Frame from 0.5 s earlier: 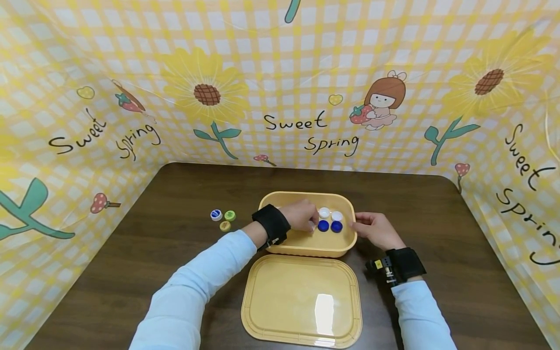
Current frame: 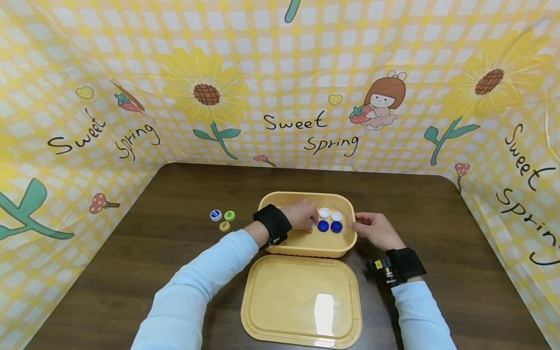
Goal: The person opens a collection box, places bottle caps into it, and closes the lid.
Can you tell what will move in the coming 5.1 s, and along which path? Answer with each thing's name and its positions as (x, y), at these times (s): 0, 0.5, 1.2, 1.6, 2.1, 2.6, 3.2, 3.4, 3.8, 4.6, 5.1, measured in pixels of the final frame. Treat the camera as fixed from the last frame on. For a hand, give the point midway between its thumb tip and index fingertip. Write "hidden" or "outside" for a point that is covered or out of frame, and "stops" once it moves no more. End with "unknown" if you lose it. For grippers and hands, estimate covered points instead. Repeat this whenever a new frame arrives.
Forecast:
left hand: (304, 229) (305, 228) (305, 228) (306, 228) (302, 225) (296, 212) (270, 201) (256, 198) (231, 197) (211, 207) (211, 210)

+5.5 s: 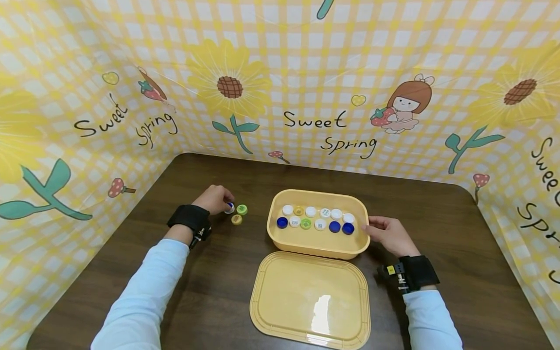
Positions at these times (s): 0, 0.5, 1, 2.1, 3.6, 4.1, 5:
white bottle cap with blue logo top: (229, 207) (231, 206) (230, 205) (266, 189) (326, 208) (336, 222) (348, 236)
left hand: (226, 205) (226, 207) (226, 206) (263, 190) (321, 213) (330, 223) (340, 240)

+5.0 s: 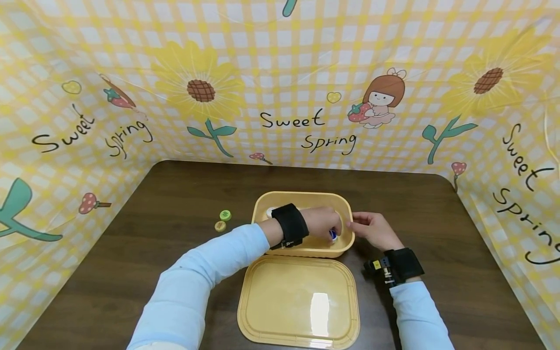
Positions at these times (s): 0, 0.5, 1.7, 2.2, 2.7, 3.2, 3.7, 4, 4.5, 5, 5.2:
left hand: (325, 239) (327, 241) (329, 244) (329, 242) (329, 232) (320, 217) (298, 205) (276, 201) (245, 199) (224, 210) (220, 214)

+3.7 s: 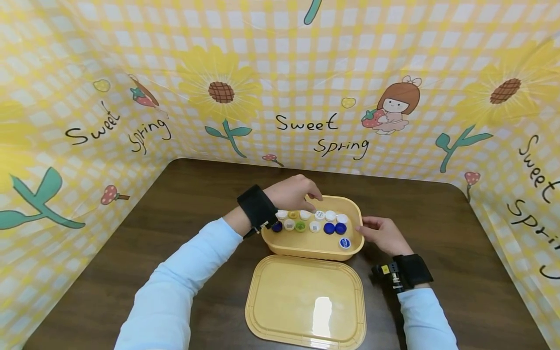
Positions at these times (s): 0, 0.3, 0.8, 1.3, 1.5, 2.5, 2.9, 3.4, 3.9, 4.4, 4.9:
gold bottle cap: (232, 223) (232, 223) (232, 223) (232, 223) (232, 223) (233, 224) (234, 224) (234, 224) (234, 224) (238, 219) (248, 212)
left hand: (310, 206) (288, 201) (258, 198) (237, 208) (233, 212) (228, 224) (228, 226) (228, 227) (228, 227) (232, 220) (243, 213)

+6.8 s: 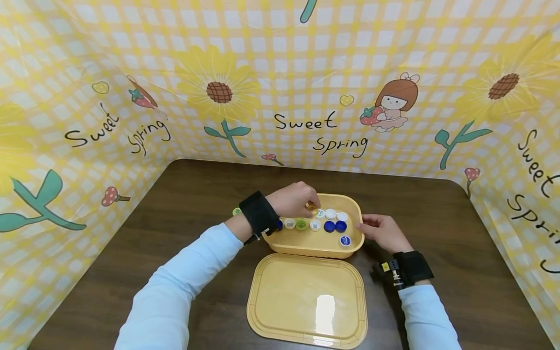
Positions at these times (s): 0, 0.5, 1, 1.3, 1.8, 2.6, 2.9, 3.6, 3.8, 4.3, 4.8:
gold bottle cap: (312, 207) (324, 214) (331, 223) (332, 230) (334, 234) (337, 237) (337, 237) (337, 238) (336, 238) stops
left hand: (307, 213) (317, 221) (321, 231) (323, 236) (326, 240) (325, 243) (326, 243) (324, 240) (324, 237) (327, 233) (312, 216)

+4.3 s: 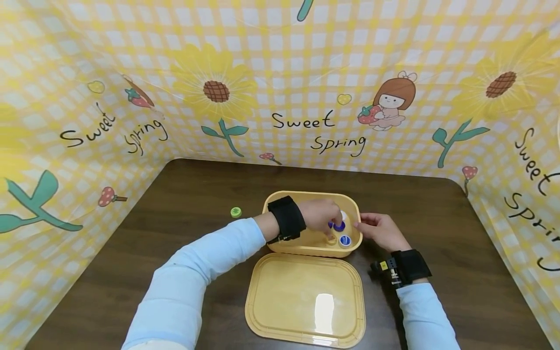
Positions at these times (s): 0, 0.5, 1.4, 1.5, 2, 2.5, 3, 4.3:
left hand: (325, 232) (310, 216) (252, 197) (247, 198) (234, 202) (231, 207) (232, 210) (233, 213)

